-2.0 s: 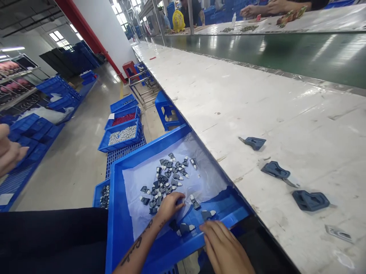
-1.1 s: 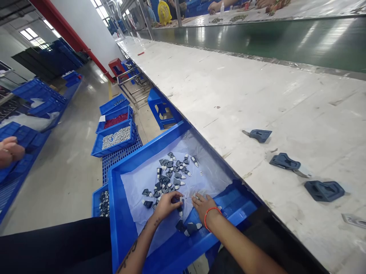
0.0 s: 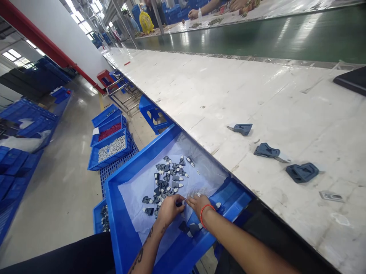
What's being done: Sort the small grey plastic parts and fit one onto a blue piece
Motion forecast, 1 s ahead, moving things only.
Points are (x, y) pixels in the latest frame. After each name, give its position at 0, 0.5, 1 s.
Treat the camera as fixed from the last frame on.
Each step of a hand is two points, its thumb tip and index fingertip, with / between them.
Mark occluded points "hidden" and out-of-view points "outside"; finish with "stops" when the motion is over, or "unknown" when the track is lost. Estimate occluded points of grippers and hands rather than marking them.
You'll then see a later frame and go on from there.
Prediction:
left hand: (185, 202)/(183, 200) (173, 198)/(175, 193) (173, 197)/(175, 193)
right hand: (187, 215)/(185, 205) (173, 198)/(173, 193) (171, 193)/(173, 196)

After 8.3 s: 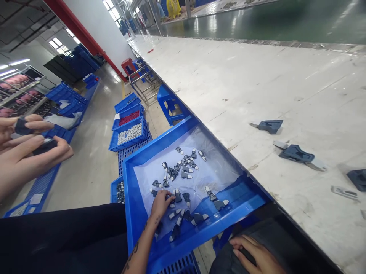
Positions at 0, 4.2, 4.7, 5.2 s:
blue plastic piece with long metal tab: (297, 155) (258, 139) (241, 99) hidden
wide blue plastic piece: (358, 179) (358, 179) (351, 159) hidden
left hand: (174, 195)/(171, 194) (329, 152)/(322, 142) (294, 58)/(290, 75) unknown

